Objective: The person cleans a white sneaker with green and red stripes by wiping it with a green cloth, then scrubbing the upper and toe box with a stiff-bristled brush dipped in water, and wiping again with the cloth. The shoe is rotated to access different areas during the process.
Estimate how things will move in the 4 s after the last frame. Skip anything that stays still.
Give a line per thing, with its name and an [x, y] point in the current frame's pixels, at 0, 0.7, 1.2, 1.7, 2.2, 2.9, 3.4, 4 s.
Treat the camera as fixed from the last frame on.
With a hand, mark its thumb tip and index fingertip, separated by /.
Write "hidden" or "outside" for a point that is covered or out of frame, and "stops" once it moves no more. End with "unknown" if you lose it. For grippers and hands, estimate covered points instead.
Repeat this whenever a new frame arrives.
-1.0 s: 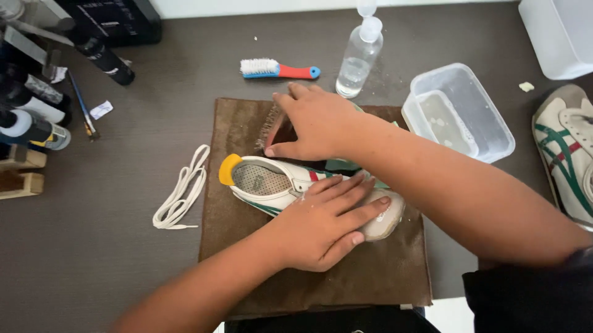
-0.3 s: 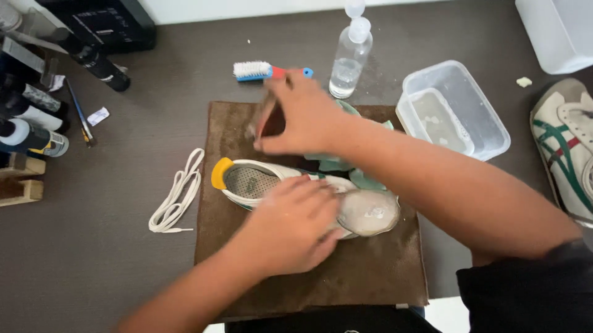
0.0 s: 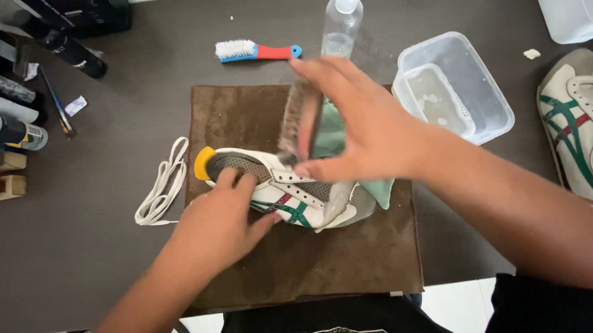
white sneaker with green and red stripes and yellow heel tab: [285, 192] [263, 190] [285, 182] [284, 181] [279, 181] [275, 182] stops
wooden brush with brown bristles: [301, 122] [391, 155] [395, 176] [385, 186] [301, 241] [273, 281] [286, 204] [284, 218]
left hand: [278, 221]/[251, 198] [239, 156]/[230, 151] [276, 149]/[261, 139] [293, 259]/[265, 261] [288, 273]/[287, 230] [276, 300]/[283, 248] [278, 291]/[301, 269] [277, 287]/[296, 255]
right hand: [300, 171]/[294, 61] [403, 204]/[398, 92] [409, 232]/[408, 117] [397, 246]/[402, 136] [307, 298]/[283, 204] outside/[246, 256] [274, 276]/[267, 205] [282, 281]/[258, 231]

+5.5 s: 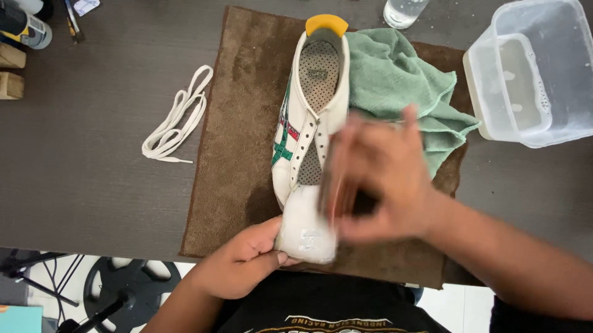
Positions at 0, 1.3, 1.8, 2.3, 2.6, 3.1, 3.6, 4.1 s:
white sneaker with green and red stripes and yellow heel tab: [312, 130] [301, 131] [300, 128] [303, 132] [302, 131] [303, 128] [301, 126] [302, 131]
wooden brush with brown bristles: [339, 178] [305, 183] [291, 213] [284, 257] [285, 255] [286, 235] [302, 186] [293, 250]
left hand: [290, 254]/[309, 246] [291, 265]/[313, 233] [250, 302]/[301, 210] [255, 305]/[303, 235] [261, 306]/[293, 257] [261, 310]/[307, 251] [264, 309]/[306, 211] [264, 308]/[303, 266]
right hand: [329, 243]/[328, 208] [290, 255]/[287, 176] [288, 282]/[273, 211] [282, 311]/[265, 247] [279, 305]/[269, 246] [279, 268]/[275, 213] [288, 263]/[280, 192] [307, 322]/[274, 248]

